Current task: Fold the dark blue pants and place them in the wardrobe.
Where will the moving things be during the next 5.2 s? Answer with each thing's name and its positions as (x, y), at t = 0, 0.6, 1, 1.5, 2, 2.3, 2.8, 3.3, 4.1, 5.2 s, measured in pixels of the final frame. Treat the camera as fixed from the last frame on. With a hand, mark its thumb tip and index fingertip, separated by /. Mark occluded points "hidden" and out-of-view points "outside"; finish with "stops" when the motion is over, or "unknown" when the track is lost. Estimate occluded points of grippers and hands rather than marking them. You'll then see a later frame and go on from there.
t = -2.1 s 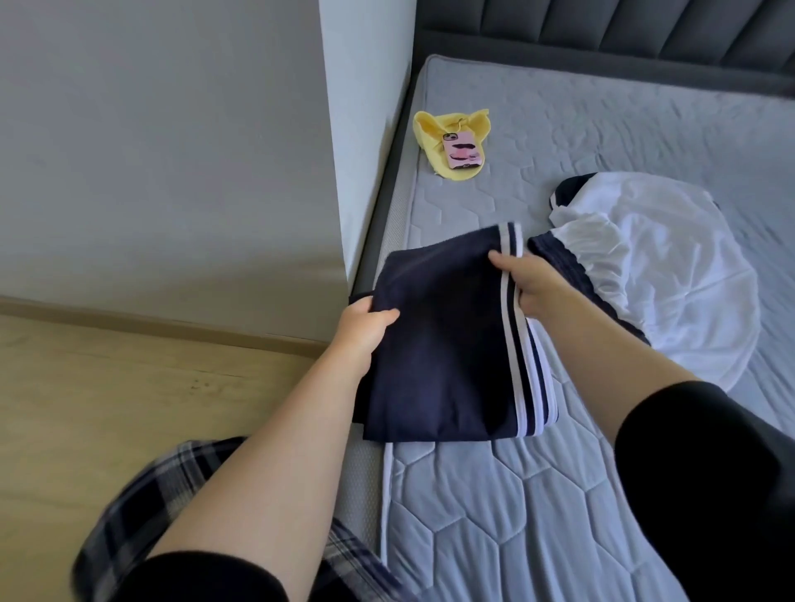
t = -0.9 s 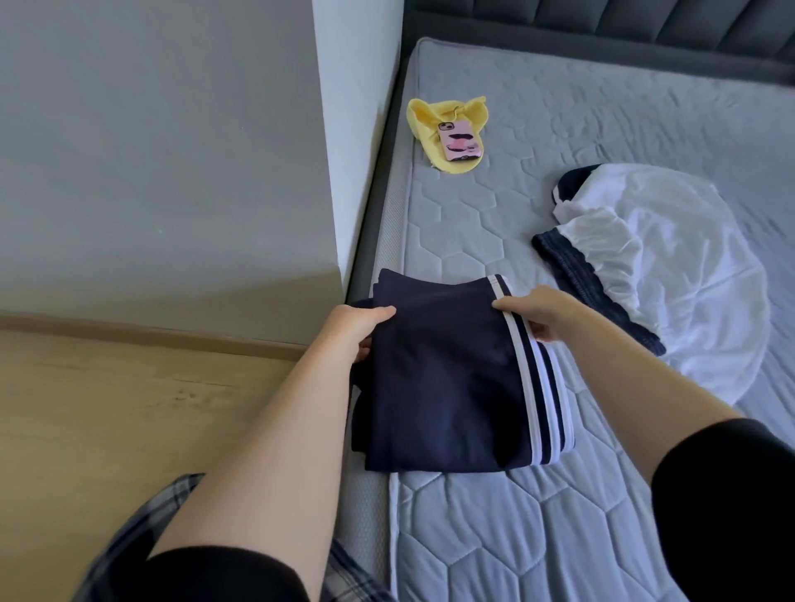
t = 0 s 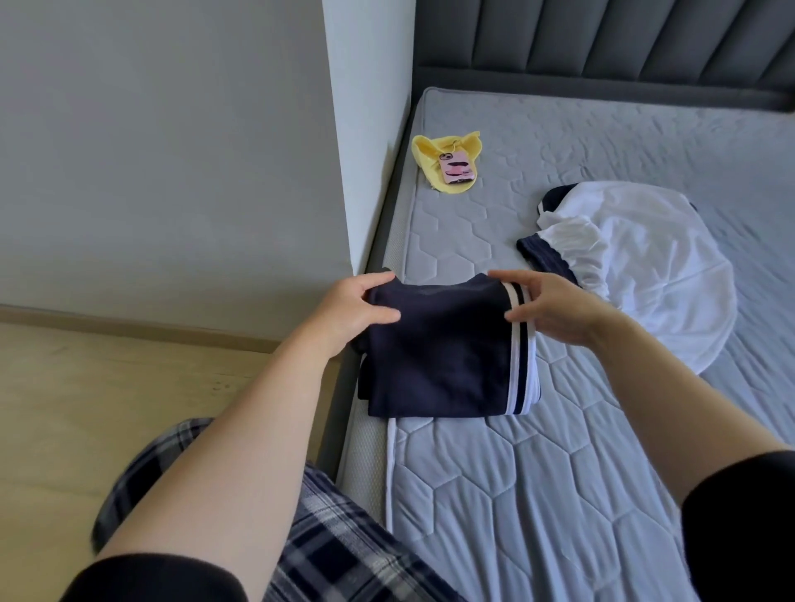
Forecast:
dark blue pants with white stripes: (447, 349) (448, 343) (444, 335) (439, 338) (445, 341) (444, 333) (321, 265) outside hidden hidden
left hand: (396, 319)/(396, 277) (387, 298)/(392, 307) (380, 284)/(378, 296) (406, 290)/(416, 279) (452, 331)/(450, 303) (439, 313)/(441, 291) (294, 238)/(301, 226) outside unknown
right hand: (505, 321)/(485, 282) (499, 297)/(489, 302) (480, 277)/(491, 292) (480, 296)/(493, 308) (470, 315)/(486, 334) (471, 314)/(473, 328) (334, 234)/(345, 244) outside unknown

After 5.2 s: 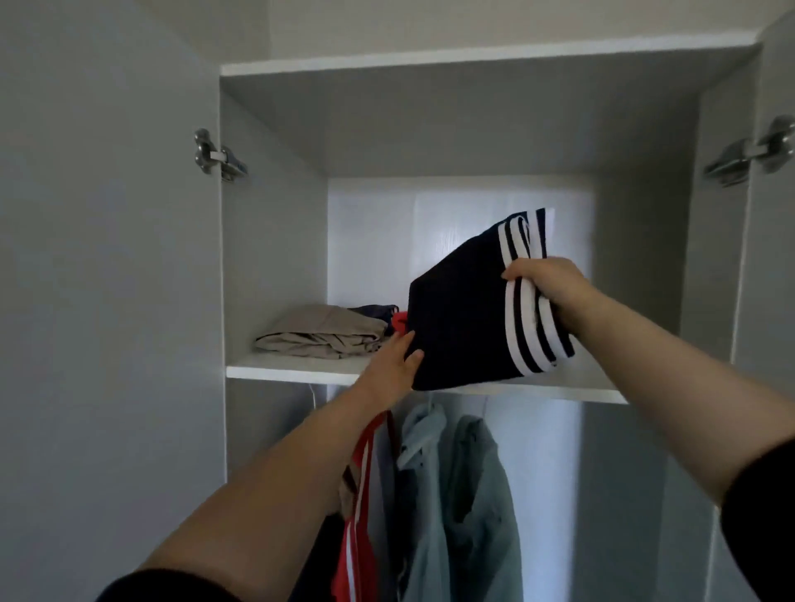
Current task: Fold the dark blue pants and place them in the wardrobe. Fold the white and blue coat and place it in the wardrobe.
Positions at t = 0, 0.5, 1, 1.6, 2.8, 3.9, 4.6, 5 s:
dark blue pants with white stripes: (482, 310) (447, 339) (462, 346) (454, 353) (438, 342) hidden hidden hidden
left hand: (419, 348)/(414, 328) (390, 321)/(397, 334) (444, 319)/(428, 338) (439, 330)/(443, 330) (494, 382)/(491, 356) unknown
right hand: (504, 272)/(504, 267) (500, 360)/(481, 335) (515, 354)/(495, 337) (466, 333)/(463, 331) (537, 371)/(545, 361) unknown

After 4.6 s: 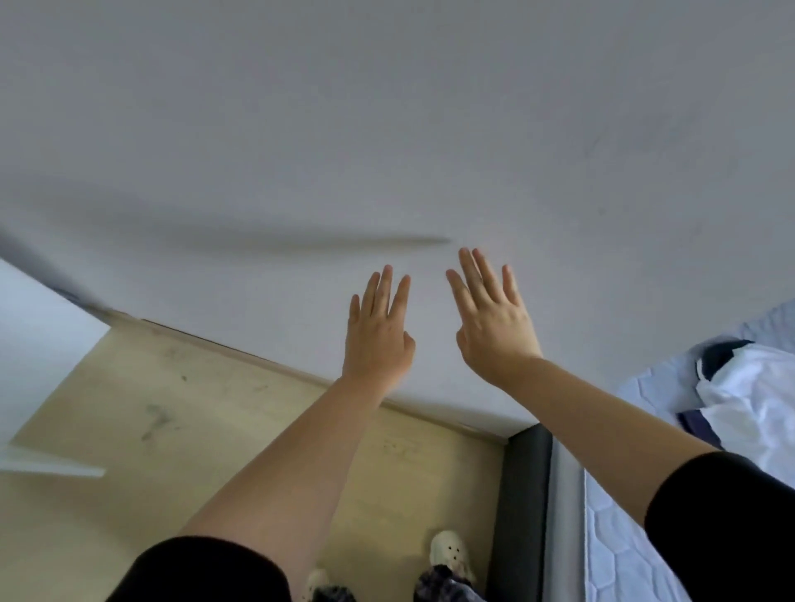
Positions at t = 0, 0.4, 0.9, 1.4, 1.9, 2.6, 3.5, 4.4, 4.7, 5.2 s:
white and blue zip-up coat: (749, 400) (749, 400) (749, 400) (749, 400) (764, 436) (674, 462) (652, 496) (599, 501) (603, 526) (598, 511)
left hand: (402, 325)/(402, 270) (423, 373)/(420, 334) (479, 423)/(482, 390) (612, 478)/(609, 441) (628, 521)/(631, 486) (596, 490)/(577, 477) (616, 531)/(609, 497) (611, 505)/(619, 500) (621, 513)/(608, 500) (598, 483)/(592, 482)
right hand: (467, 320)/(456, 266) (464, 371)/(454, 334) (526, 423)/(522, 390) (654, 486)/(658, 457) (713, 517)/(748, 501) (617, 574)/(630, 582) (673, 531)/(671, 515) (669, 527)/(669, 520) (630, 561)/(620, 553) (669, 539)/(645, 527)

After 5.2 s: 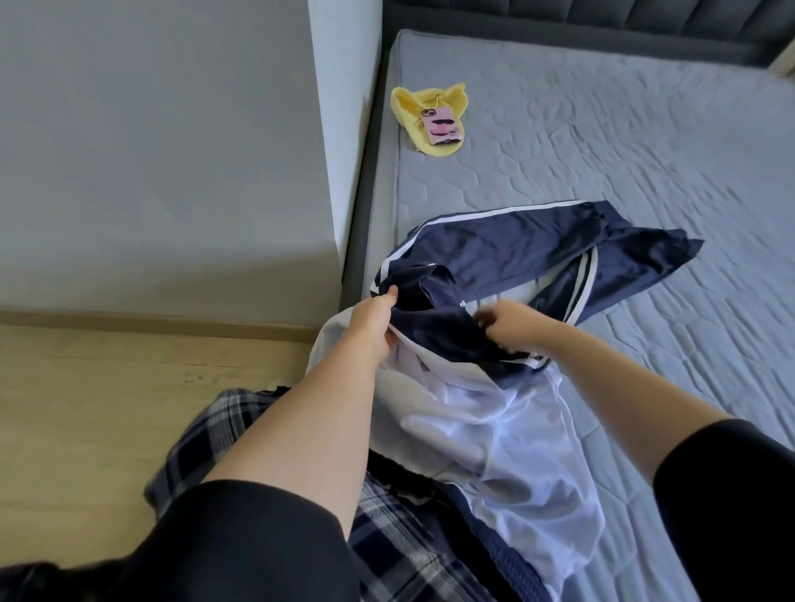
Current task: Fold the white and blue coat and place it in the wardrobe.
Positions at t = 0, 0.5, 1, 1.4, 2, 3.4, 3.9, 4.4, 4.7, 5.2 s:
white and blue zip-up coat: (472, 385) (468, 378) (385, 348) hidden hidden hidden hidden hidden hidden hidden
left hand: (398, 288)/(401, 299) (377, 282)/(411, 281) (222, 126)/(273, 129) unknown
right hand: (497, 329)/(470, 330) (438, 282)/(394, 278) (305, 124)/(273, 135) unknown

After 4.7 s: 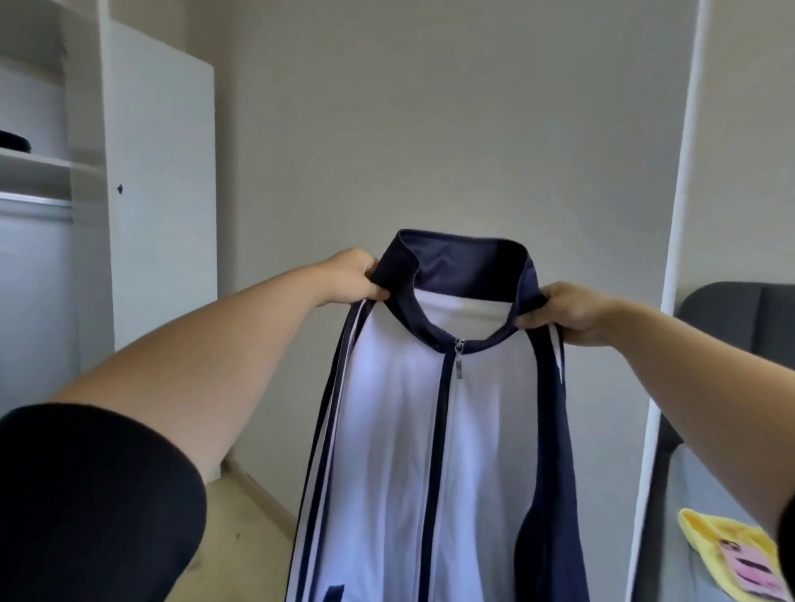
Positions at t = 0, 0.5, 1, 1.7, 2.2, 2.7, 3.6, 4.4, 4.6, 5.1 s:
white and blue zip-up coat: (441, 447) (421, 450) (427, 453) (383, 484) (441, 491) (708, 506) outside outside outside outside
left hand: (386, 295)/(391, 291) (353, 288)/(370, 293) (375, 335)/(374, 325) (358, 418)/(344, 410) (384, 377)/(375, 381) (560, 213)/(557, 233) outside outside outside outside
right hand: (516, 331)/(505, 324) (511, 295)/(491, 300) (491, 334)/(488, 333) (418, 423)/(432, 416) (512, 386)/(509, 384) outside outside outside outside unknown

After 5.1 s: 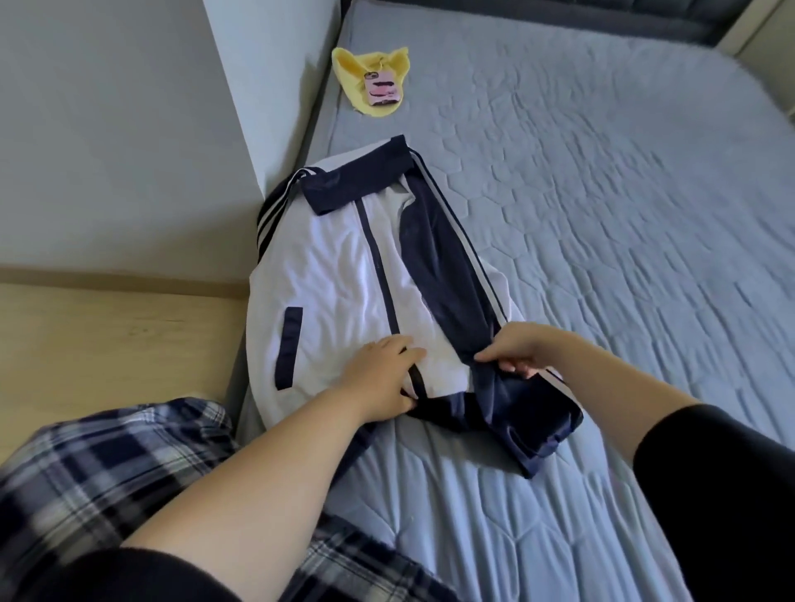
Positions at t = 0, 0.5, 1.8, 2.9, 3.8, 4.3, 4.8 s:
white and blue zip-up coat: (391, 298) (390, 286) (397, 319) (393, 313) (380, 293) (374, 283) (376, 296)
left hand: (417, 398)/(425, 341) (408, 364)/(404, 351) (381, 435)/(379, 453) (267, 309)/(256, 305) (212, 254)/(227, 251) (142, 257)/(141, 252) (190, 219)/(189, 193)
right hand: (475, 363)/(502, 365) (482, 288)/(476, 284) (491, 432)/(491, 432) (318, 256)/(334, 234) (325, 254)/(338, 244) (321, 253)/(339, 242) (334, 230)/(325, 230)

